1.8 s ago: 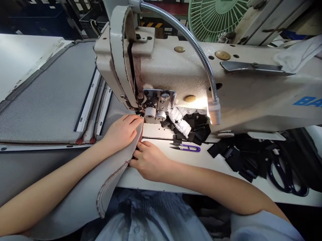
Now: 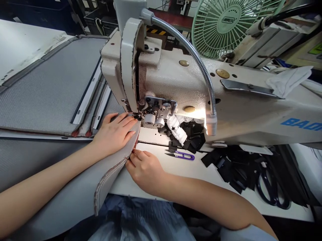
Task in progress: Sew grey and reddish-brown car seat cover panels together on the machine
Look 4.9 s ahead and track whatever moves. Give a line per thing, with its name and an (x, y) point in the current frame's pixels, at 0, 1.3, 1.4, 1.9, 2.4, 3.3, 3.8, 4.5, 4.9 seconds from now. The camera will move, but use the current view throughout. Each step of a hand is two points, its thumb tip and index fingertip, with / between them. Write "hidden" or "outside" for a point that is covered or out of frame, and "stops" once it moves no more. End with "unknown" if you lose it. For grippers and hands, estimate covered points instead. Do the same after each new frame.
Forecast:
grey and reddish-brown car seat cover: (63, 127) (40, 120) (38, 116) (55, 115) (62, 115) (67, 103) (66, 99) (64, 95) (63, 96)
left hand: (133, 130)/(137, 123) (112, 150)/(118, 124) (105, 135)/(110, 114) (123, 152)/(125, 146) (125, 146)/(132, 142) (130, 135)/(135, 130) (134, 129)/(132, 131) (133, 124)/(130, 127) (127, 132)/(125, 129)
right hand: (131, 160)/(132, 164) (116, 158)/(115, 157) (121, 168)/(116, 161) (125, 165)/(123, 159) (126, 167)/(124, 157) (131, 153)/(128, 144) (132, 147)/(131, 141) (134, 140)/(133, 139) (129, 140)/(127, 133)

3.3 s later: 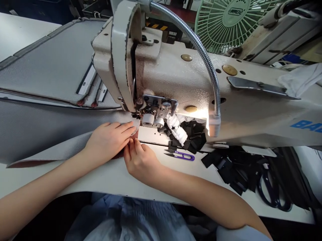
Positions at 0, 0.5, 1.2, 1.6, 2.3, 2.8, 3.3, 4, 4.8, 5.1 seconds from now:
grey and reddish-brown car seat cover: (60, 100) (59, 97) (57, 92) (56, 94) (56, 95) (55, 91) (55, 90) (58, 91) (58, 85) (57, 84)
left hand: (128, 135)/(134, 130) (132, 128)/(131, 130) (132, 123)/(128, 126) (125, 131)/(123, 129) (129, 131)/(133, 126) (129, 130)/(135, 125) (133, 124)/(132, 122) (128, 128)/(132, 127) (135, 123)/(133, 126) unknown
right hand: (129, 153)/(126, 144) (130, 147)/(129, 141) (132, 140)/(131, 138) (127, 140)/(125, 133) (127, 148)/(128, 147) (127, 146)/(128, 148) (128, 140)/(125, 134) (129, 143)/(128, 146) (130, 138)/(130, 140) (131, 136)/(131, 136)

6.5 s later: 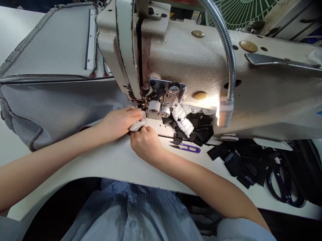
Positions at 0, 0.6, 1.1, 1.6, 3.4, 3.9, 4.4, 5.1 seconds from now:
grey and reddish-brown car seat cover: (58, 84) (58, 81) (57, 79) (60, 81) (82, 62) (62, 60) (57, 65) (55, 64)
left hand: (131, 121)/(139, 121) (132, 115)/(137, 114) (136, 119)/(140, 121) (135, 115)/(136, 121) unknown
right hand: (137, 134)/(136, 138) (129, 124)/(130, 127) (133, 134)/(136, 140) (134, 131)/(137, 138) (122, 135)/(117, 130) (125, 147)/(125, 132) (121, 147)/(125, 137) (124, 141)/(125, 127)

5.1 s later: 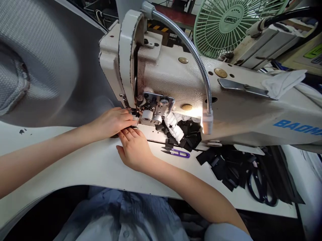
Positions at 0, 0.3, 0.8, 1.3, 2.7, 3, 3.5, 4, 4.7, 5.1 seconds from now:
grey and reddish-brown car seat cover: (53, 70) (53, 69) (50, 64) (55, 66) (66, 58) (65, 56) (3, 86) outside outside outside
left hand: (130, 121)/(134, 124) (130, 122)/(136, 123) (131, 118)/(133, 122) (128, 119)/(133, 124) (129, 112)/(132, 119) (130, 113)/(133, 119) (12, 161)/(35, 150) unknown
right hand: (117, 146)/(118, 132) (118, 146)/(119, 131) (119, 143)/(120, 128) (137, 130)/(134, 132) (139, 126)/(135, 123) (140, 126)/(136, 123) (134, 129)/(128, 123) (32, 141)/(30, 125) outside outside

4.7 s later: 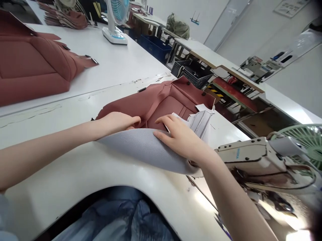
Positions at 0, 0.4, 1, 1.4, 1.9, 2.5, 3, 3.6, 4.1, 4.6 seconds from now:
grey and reddish-brown car seat cover: (156, 120) (152, 129) (152, 140) (147, 138) (146, 136) (145, 136) (143, 138) (136, 136) (138, 132) (140, 140)
left hand: (135, 131)/(135, 129) (118, 122)/(117, 100) (102, 120)/(106, 120) (102, 124)/(105, 123) (108, 127)/(109, 120) (107, 124)/(111, 122) (106, 128)/(107, 113) (142, 189)/(156, 168) (139, 192)/(152, 168) (140, 215)/(135, 210)
right hand: (156, 131)/(152, 132) (120, 153)/(113, 160) (93, 175)/(94, 151) (94, 184)/(92, 160) (94, 183)/(93, 158) (92, 182)/(93, 157) (98, 181)/(99, 157) (148, 220)/(144, 217) (161, 240)/(152, 233) (166, 235)/outside

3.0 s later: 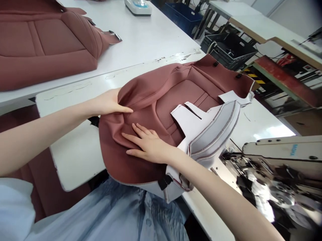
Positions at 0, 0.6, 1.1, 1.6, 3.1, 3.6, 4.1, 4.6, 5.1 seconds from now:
grey and reddish-brown car seat cover: (169, 120) (160, 118) (161, 115) (164, 123) (148, 122) (173, 99) (180, 134) (183, 143) (165, 152)
left hand: (133, 107)/(133, 93) (164, 169)/(179, 153) (160, 171)/(174, 152) (162, 190)/(157, 185) unknown
right hand: (127, 154)/(126, 134) (170, 196)/(166, 193) (184, 216)/(174, 208) (188, 214)/(187, 219) (194, 187)/(185, 182) (216, 156)/(217, 158) (221, 159)/(214, 161) (218, 157)/(202, 159) (198, 175)/(195, 166)

